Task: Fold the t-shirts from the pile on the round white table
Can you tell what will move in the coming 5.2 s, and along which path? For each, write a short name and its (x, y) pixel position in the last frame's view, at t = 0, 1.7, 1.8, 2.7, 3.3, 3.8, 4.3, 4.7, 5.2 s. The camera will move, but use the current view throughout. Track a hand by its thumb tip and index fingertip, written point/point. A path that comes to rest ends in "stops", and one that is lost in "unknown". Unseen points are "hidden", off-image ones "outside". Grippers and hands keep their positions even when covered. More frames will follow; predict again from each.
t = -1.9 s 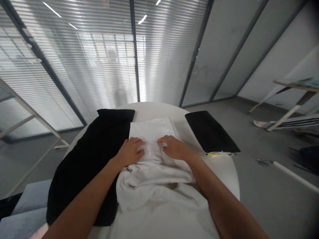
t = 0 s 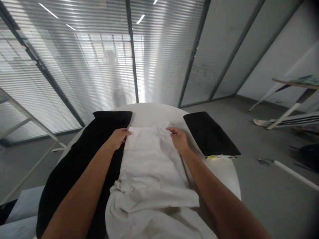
left hand: (132, 134)/(132, 131) (129, 136)/(128, 133) (129, 137)/(128, 134) (128, 138)/(127, 134) (126, 135)/(125, 133) (122, 132)/(125, 135) (129, 138)/(131, 131) (126, 141)/(131, 132) (128, 136)/(131, 130)
right hand: (172, 135)/(166, 130) (170, 133)/(173, 127) (171, 132)/(174, 129) (171, 133)/(170, 132) (173, 129)/(174, 129) (170, 132)/(174, 132) unknown

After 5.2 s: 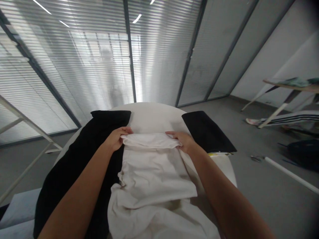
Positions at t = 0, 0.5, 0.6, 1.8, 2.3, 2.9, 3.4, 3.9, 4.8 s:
left hand: (128, 135)/(131, 129) (130, 141)/(135, 139) (133, 139)/(136, 137) (131, 136)/(127, 137) (129, 137)/(128, 136) (126, 144)/(128, 139) (127, 139)/(128, 134) (125, 139)/(125, 133) (119, 130)/(119, 125)
right hand: (172, 137)/(167, 133) (171, 140)/(169, 140) (170, 139)/(169, 140) (168, 136)/(169, 137) unknown

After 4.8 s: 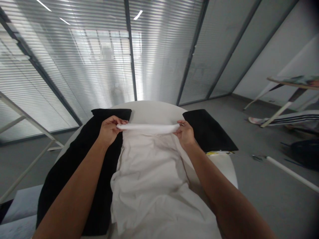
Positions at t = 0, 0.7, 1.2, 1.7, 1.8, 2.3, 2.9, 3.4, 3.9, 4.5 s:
left hand: (119, 128)/(118, 124) (117, 134)/(125, 130) (131, 139)/(130, 135) (131, 127)/(129, 126) (130, 130)/(130, 126) (144, 137)/(144, 130) (135, 132)/(133, 125) (136, 135)/(136, 126) (136, 135)/(136, 126) (134, 134)/(133, 126)
right hand: (179, 129)/(178, 123) (173, 131)/(173, 136) (169, 136)/(172, 136) (174, 127)/(175, 129) (173, 129)/(176, 127) (159, 138)/(157, 130) (169, 136)/(169, 134) (171, 133)/(171, 132) (171, 133)/(171, 131) (171, 132)/(171, 127)

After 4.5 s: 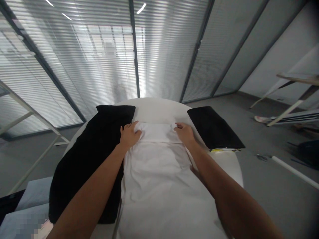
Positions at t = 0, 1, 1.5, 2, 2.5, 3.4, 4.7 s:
white t-shirt: (160, 176) (160, 172) (160, 169) (159, 167) (159, 169) (157, 168) (159, 170)
left hand: (139, 131)/(138, 122) (137, 132)/(136, 129) (136, 128)/(133, 122) (128, 124)/(132, 119) (130, 123)/(132, 123) (153, 135)/(151, 126) (136, 128)/(137, 126)
right hand: (176, 129)/(175, 124) (177, 128)/(176, 126) (179, 124)/(178, 121) (186, 126)/(184, 124) (178, 128)/(174, 126) (158, 136)/(157, 127) unknown

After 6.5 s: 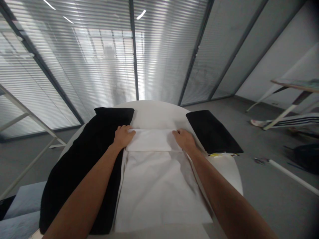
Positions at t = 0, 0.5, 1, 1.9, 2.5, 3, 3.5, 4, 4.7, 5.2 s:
white t-shirt: (158, 174) (157, 174) (157, 173) (156, 147) (156, 152) stops
left hand: (132, 131)/(132, 130) (129, 135)/(133, 131) (129, 138)/(134, 131) (131, 128)/(130, 123) (126, 131)/(134, 129) (133, 134)/(138, 132) (151, 137)/(151, 131) (151, 138)/(148, 133) (140, 134)/(139, 135) (139, 133)/(137, 135)
right hand: (176, 131)/(176, 135) (176, 133)/(175, 132) (175, 134)/(175, 131) (181, 127)/(181, 121) (186, 128)/(182, 130) (182, 128)/(177, 130) (161, 137)/(159, 131) (161, 138)/(161, 131) (171, 137)/(170, 135) (171, 133)/(174, 134)

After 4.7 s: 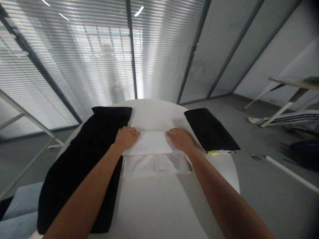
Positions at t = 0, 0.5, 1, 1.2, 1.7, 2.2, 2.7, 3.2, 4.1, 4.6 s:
white t-shirt: (154, 152) (153, 152) (153, 151) (153, 143) (152, 141) (153, 145) stops
left hand: (138, 132)/(137, 134) (137, 131)/(135, 134) (134, 135)/(134, 134) (135, 131)/(135, 128) (134, 127)/(136, 131) (138, 130)/(136, 134) (134, 129)/(131, 135) (134, 130)/(131, 134) (151, 138)/(148, 132) (151, 137)/(146, 135)
right hand: (169, 135)/(168, 133) (169, 132)/(172, 132) (176, 133)/(172, 131) (178, 130)/(175, 127) (177, 131)/(174, 136) (175, 131)/(174, 135) (175, 129)/(175, 134) (178, 125)/(176, 132) (156, 138)/(155, 131) (155, 137)/(157, 133)

